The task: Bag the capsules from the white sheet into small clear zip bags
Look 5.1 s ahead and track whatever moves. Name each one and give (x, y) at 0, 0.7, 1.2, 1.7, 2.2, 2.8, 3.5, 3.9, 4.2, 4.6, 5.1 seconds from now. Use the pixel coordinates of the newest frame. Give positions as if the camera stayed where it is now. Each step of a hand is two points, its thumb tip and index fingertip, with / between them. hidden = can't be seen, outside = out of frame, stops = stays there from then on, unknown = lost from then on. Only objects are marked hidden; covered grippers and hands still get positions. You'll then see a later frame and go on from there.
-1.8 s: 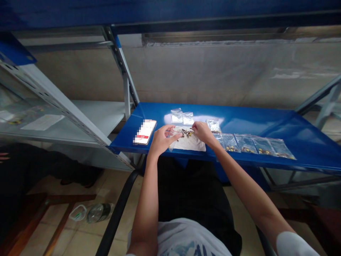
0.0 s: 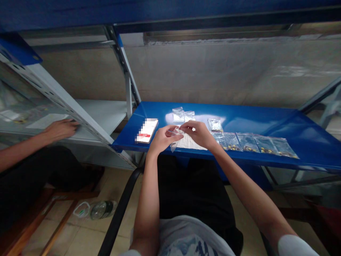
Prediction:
small clear zip bag: (175, 140) (170, 140) (174, 143) (171, 141) (172, 141) (178, 139) (185, 137) stops
left hand: (184, 136)/(180, 129) (179, 134)/(174, 128) (184, 139)/(181, 132) (180, 136)/(176, 129) (182, 138)/(177, 130) (188, 138)/(182, 130) (187, 134)/(184, 127) (184, 127)/(184, 129) (181, 127)/(181, 129) (184, 128)/(183, 129) (186, 127)/(185, 129)
right hand: (184, 127)/(181, 130) (182, 135)/(181, 137) (182, 130)/(179, 132) (182, 135)/(180, 136) (185, 130)/(184, 131) (183, 135)/(185, 140) (193, 127)/(195, 124) (192, 128)/(195, 123) (190, 130)/(193, 131) (192, 129)/(194, 131) (188, 129)/(190, 131)

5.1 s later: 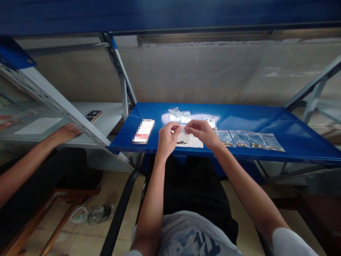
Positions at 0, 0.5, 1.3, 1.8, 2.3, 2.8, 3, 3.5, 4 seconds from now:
small clear zip bag: (182, 136) (184, 136) (221, 119) (226, 121) (222, 123) stops
small clear zip bag: (185, 117) (185, 117) (185, 117) (185, 117) (185, 117) (188, 118) (191, 113) (186, 120) (175, 124)
left hand: (182, 126)/(181, 128) (186, 126)/(185, 131) (215, 118)/(216, 119) (221, 119)/(217, 110) (186, 120)/(186, 118) (186, 118)/(187, 120) (186, 114)/(188, 115) (179, 126)/(180, 123) (175, 126)/(170, 117)
right hand: (184, 128)/(186, 130) (184, 129)/(187, 132) (220, 121)/(222, 116) (223, 123)/(226, 121) (196, 118)/(195, 115) (192, 119)/(189, 121) (194, 111)/(195, 109) (191, 121)/(194, 123) (186, 126)/(188, 131)

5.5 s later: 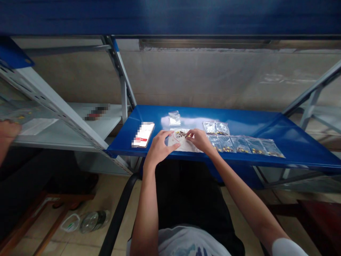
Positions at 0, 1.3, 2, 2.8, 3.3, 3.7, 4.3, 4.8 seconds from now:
right hand: (187, 138)/(186, 138) (189, 135)/(187, 135) (186, 132)/(185, 135) (190, 137)/(189, 137) (186, 134)/(185, 136) (189, 132)/(188, 134) (191, 134)/(189, 135) (195, 134)/(192, 135)

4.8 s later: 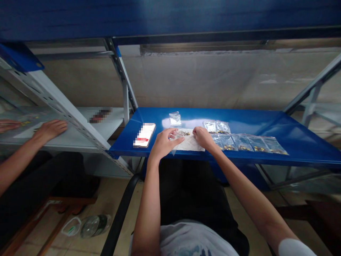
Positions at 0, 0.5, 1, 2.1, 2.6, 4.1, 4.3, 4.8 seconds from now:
small clear zip bag: (174, 143) (176, 144) (179, 147) (175, 145) (179, 145) (180, 146) (181, 145) (185, 144)
left hand: (184, 139)/(179, 132) (185, 143)/(181, 133) (189, 145)/(185, 136) (183, 141)/(177, 134) (187, 141)/(182, 134) (191, 143)/(185, 138) (191, 141)/(183, 136) (184, 134)/(182, 137)
right hand: (196, 134)/(193, 135) (193, 129)/(193, 132) (186, 134)/(183, 136) (190, 133)/(188, 135) (182, 131)/(181, 133) (183, 136)/(185, 138) (185, 135)/(189, 142) (192, 132)/(193, 135)

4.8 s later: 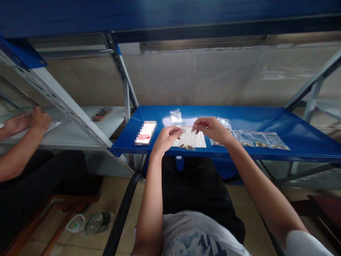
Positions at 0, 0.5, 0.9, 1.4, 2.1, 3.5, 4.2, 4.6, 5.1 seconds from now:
right hand: (193, 126)/(194, 130) (190, 125)/(192, 127) (190, 127)/(192, 128) (191, 123)/(192, 126) (190, 125)/(190, 129) (189, 124)/(190, 128) (187, 128)/(189, 130) stops

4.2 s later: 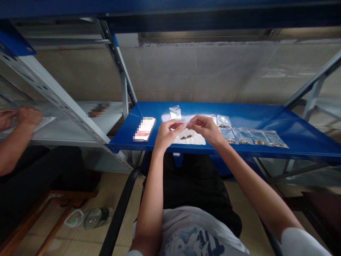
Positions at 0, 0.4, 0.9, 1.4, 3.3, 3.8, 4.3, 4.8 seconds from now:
small clear zip bag: (185, 132) (185, 134) (185, 134) (185, 129) (241, 122) (236, 122) stops
left hand: (185, 125)/(184, 125) (186, 126)/(185, 127) (184, 125)/(185, 127) (181, 124)/(181, 122) (237, 121)/(238, 120) (179, 114)/(177, 111) (171, 117)/(171, 115) (167, 117)/(167, 117)
right hand: (188, 125)/(189, 127) (186, 127)/(188, 129) (186, 126)/(188, 129) (191, 119)/(191, 124) (243, 121)/(243, 117) (194, 113)/(194, 107) (182, 117)/(180, 112) (184, 116)/(182, 110)

